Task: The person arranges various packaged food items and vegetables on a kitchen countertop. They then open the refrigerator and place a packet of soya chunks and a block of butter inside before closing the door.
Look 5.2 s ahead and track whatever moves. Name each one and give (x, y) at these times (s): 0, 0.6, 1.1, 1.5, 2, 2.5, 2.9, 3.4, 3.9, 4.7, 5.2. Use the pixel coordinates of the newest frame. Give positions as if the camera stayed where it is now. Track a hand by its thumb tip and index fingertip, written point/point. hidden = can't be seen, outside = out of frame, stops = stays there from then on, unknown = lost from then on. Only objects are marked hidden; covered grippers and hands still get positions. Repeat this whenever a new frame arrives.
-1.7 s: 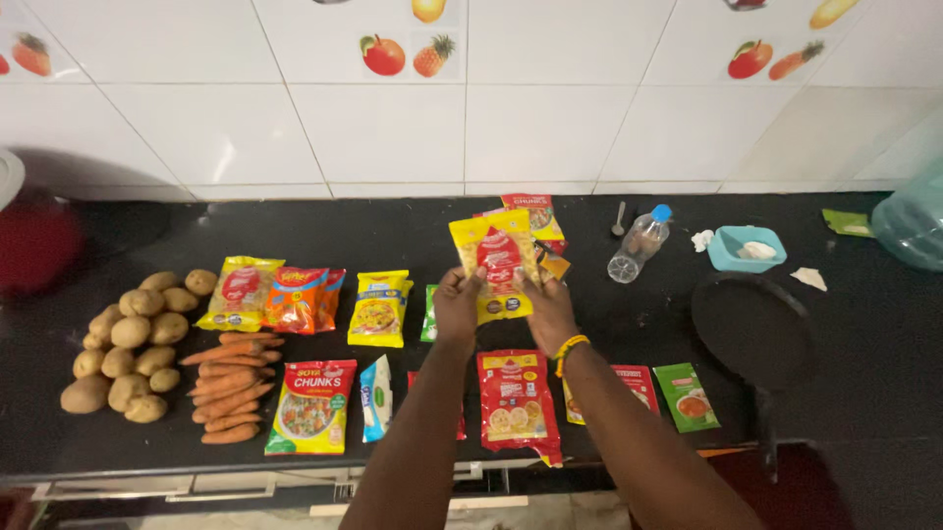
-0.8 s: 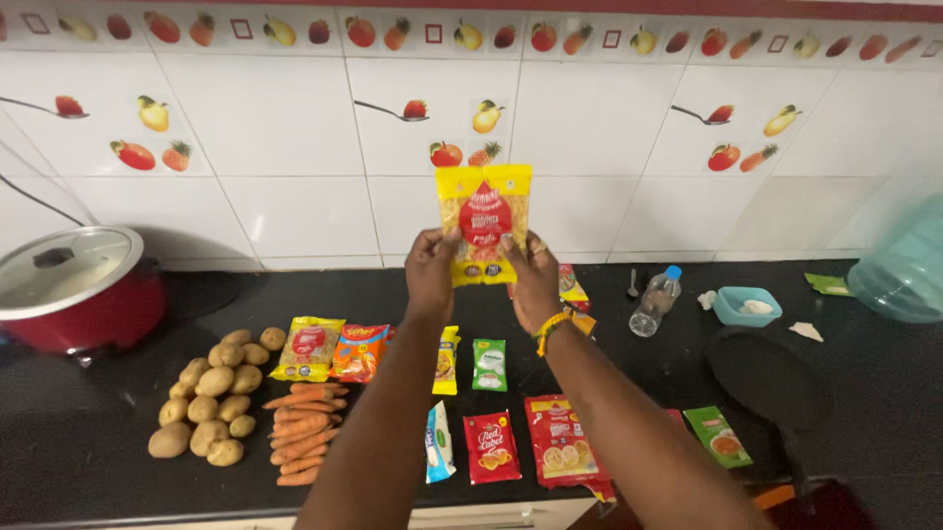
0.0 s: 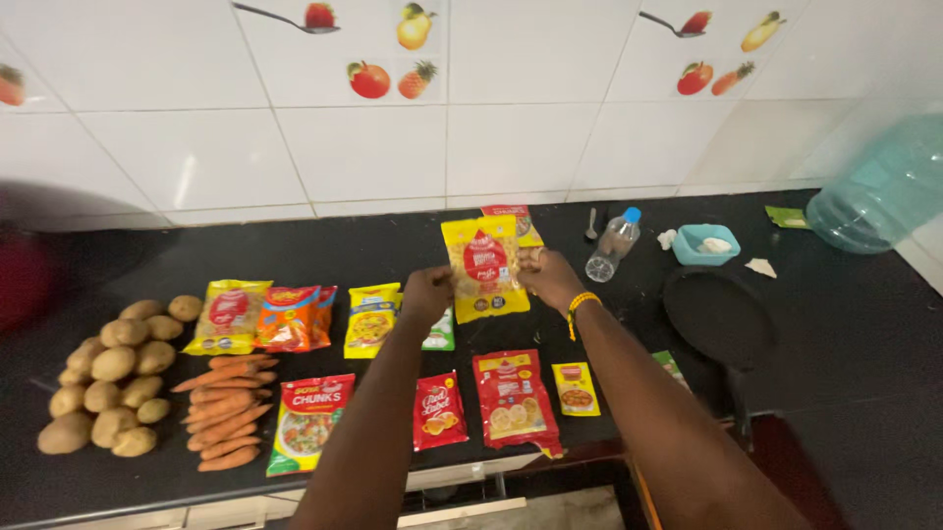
yellow pasta packet: (485, 266) (502, 299) (496, 311) (496, 310) (494, 308) (484, 305) (495, 307) stops
black turmeric packet: (531, 264) (531, 264) (531, 264) (531, 264) (531, 264) (520, 264) (516, 251) (556, 205) (597, 185) (511, 238) (550, 290)
left hand: (455, 280)/(461, 273) (481, 302)/(479, 301) (486, 320)/(481, 320) (486, 317)/(479, 316) (493, 331)/(492, 313) (514, 318)/(502, 301) (517, 314)/(501, 301) (521, 239)/(511, 239) (570, 212)/(573, 208) (476, 258)/(482, 261) (528, 310)/(520, 305)
right hand: (516, 273)/(516, 258) (529, 306)/(524, 293) (525, 318)/(522, 303) (523, 317)/(518, 304) (522, 316)/(519, 303) (533, 294)/(530, 290) (527, 279)/(535, 257) (552, 217)/(550, 216) (615, 209)/(604, 204) (545, 259)/(547, 250) (572, 305)/(577, 297)

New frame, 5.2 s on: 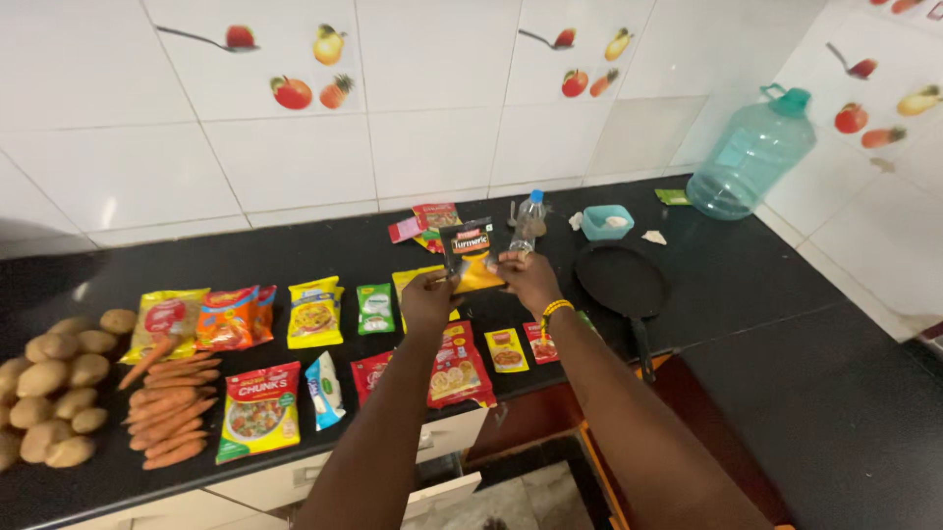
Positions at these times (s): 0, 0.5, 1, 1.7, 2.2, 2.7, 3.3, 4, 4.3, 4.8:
black turmeric packet: (471, 256) (491, 293) (485, 297) stops
Red Label tea packet: (427, 243) (427, 243) (427, 243) (458, 243) (452, 242) (471, 225) (475, 184) (404, 190) (335, 230) (334, 320)
left hand: (455, 278)/(448, 275) (481, 304)/(474, 313) (489, 307)/(477, 316) (448, 249)/(444, 257) (449, 248)/(452, 253) (450, 227)/(452, 228) (459, 174)/(455, 172) (387, 208)/(389, 202) (302, 268)/(318, 268) (308, 355)/(305, 359)
right hand: (492, 268)/(497, 262) (512, 301)/(508, 296) (502, 303)/(500, 301) (462, 259)/(463, 249) (446, 246)/(447, 252) (472, 224)/(477, 221) (505, 173)/(510, 171) (437, 174)/(419, 176) (362, 227)/(344, 224) (350, 311)/(360, 295)

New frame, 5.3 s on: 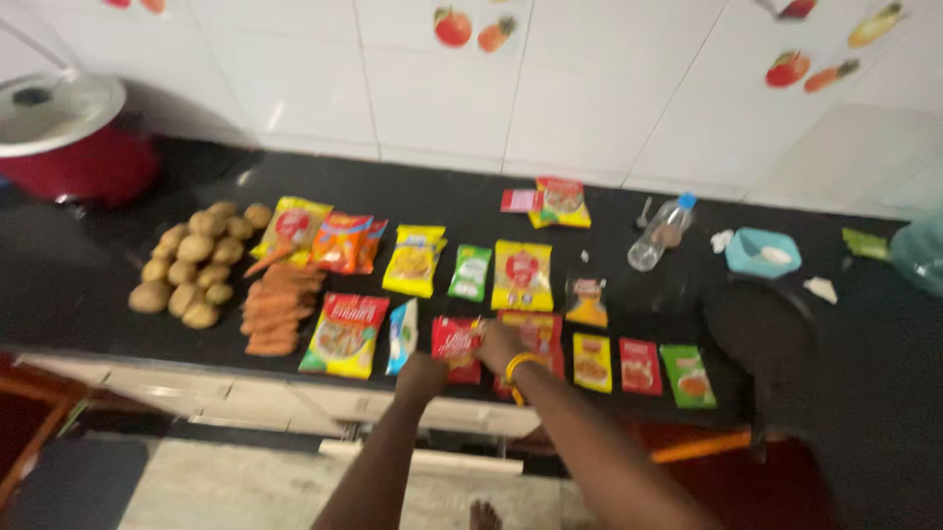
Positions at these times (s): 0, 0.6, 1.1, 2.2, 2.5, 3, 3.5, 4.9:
Red Label tea packet: (457, 346) (460, 340) (475, 337) stops
soya chunks packet: (560, 202) (560, 202) (560, 202) (564, 200) (566, 201) (575, 170) (605, 109) (376, 305)
left hand: (438, 371)/(435, 373) (458, 344)/(447, 352) (500, 285)/(507, 289) (558, 206)/(550, 213) (556, 203)/(556, 209) (560, 175)/(559, 174) (586, 130)/(582, 122) (326, 335)/(315, 321)
right hand: (472, 351)/(469, 333) (464, 351)/(472, 326) (526, 299)/(526, 296) (588, 208)/(589, 209) (595, 195)/(604, 190) (607, 170)/(599, 167) (640, 124)/(633, 123) (381, 317)/(392, 296)

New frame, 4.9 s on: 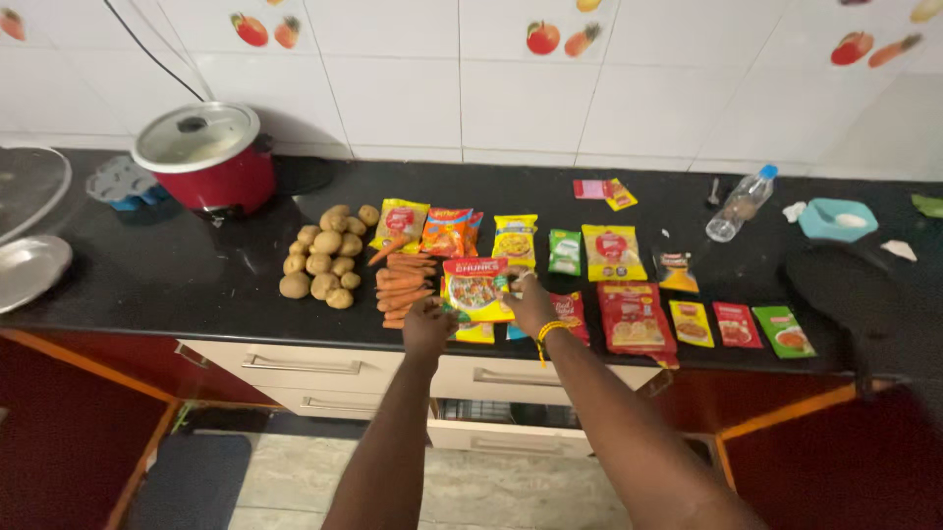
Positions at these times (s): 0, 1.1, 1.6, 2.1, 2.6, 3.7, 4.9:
small yellow spice sachet: (619, 194) (619, 194) (619, 194) (619, 194) (628, 196) (691, 89) (737, 268)
left hand: (455, 309)/(444, 298) (459, 297)/(456, 294) (566, 228)/(566, 225) (619, 203)/(619, 211) (622, 216)/(626, 221) (671, 94)/(669, 93) (715, 272)/(703, 265)
right hand: (499, 293)/(506, 275) (487, 303)/(498, 292) (599, 240)/(601, 238) (651, 210)/(660, 199) (630, 203)/(641, 197) (703, 100)/(699, 97) (754, 283)/(751, 280)

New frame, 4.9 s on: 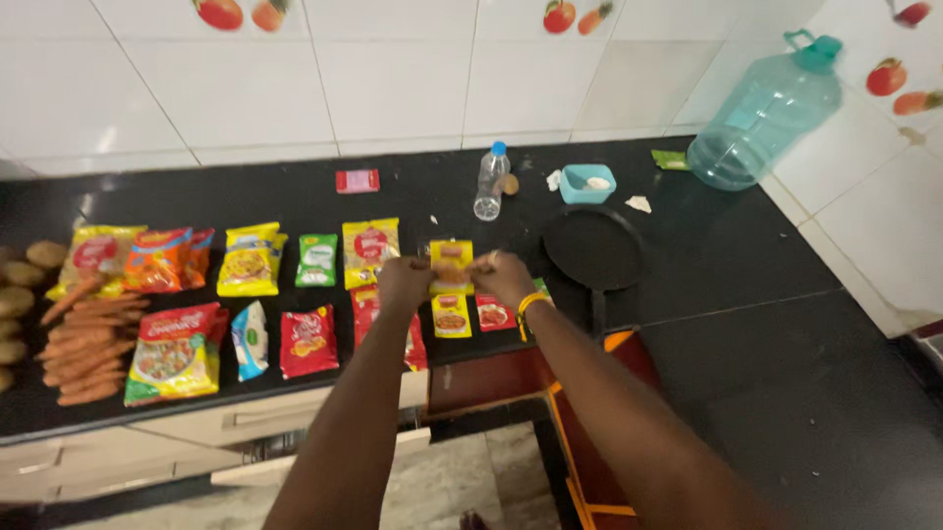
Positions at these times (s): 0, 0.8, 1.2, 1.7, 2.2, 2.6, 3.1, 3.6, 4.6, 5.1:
small yellow spice sachet: (451, 266) (453, 311) (456, 315) (458, 318) stops
small red spice sachet: (357, 181) (357, 181) (357, 181) (357, 181) (357, 181) (357, 181) (352, 184) (344, 195) (286, 113) (204, 88)
left hand: (434, 273)/(427, 266) (462, 324)/(446, 331) (467, 317)/(452, 322) (382, 279)/(378, 273) (311, 241)/(320, 242) (324, 186)/(326, 196) (336, 193)/(338, 205) (335, 203)/(344, 208) (276, 115)/(279, 111) (211, 116)/(220, 107)
right hand: (472, 277)/(471, 274) (474, 323)/(468, 317) (472, 323)/(470, 320) (401, 280)/(402, 274) (348, 225)/(350, 215) (361, 193)/(360, 193) (345, 203)/(344, 196) (346, 198)/(346, 193) (309, 124)/(317, 119) (239, 95)/(238, 91)

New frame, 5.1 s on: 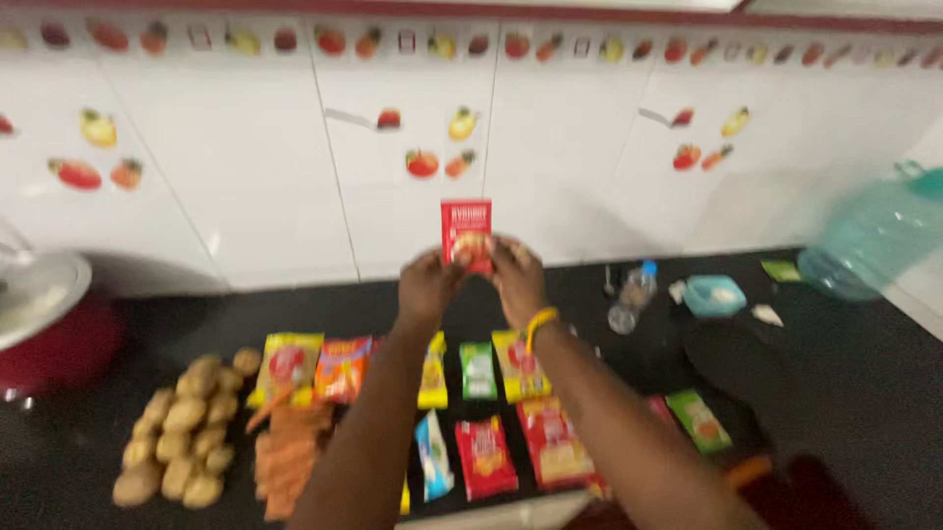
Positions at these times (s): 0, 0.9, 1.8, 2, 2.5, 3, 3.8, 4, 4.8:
small red spice sachet: (467, 236) (677, 287) (659, 425) (653, 426) (654, 422) (649, 422) (672, 453) stops
left hand: (464, 255)/(464, 248) (657, 306)/(652, 308) (641, 437)/(636, 442) (641, 442)/(633, 447) (652, 435)/(639, 438) (648, 443)/(638, 451) (647, 398)/(641, 395) (565, 345)/(578, 342) (232, 435)/(303, 369)
right hand: (493, 240)/(482, 236) (704, 295)/(695, 295) (677, 444)/(667, 430) (675, 447)/(664, 432) (666, 451)/(665, 437) (666, 459)/(664, 442) (650, 404)/(636, 387) (615, 341)/(588, 333) (412, 352)/(349, 355)

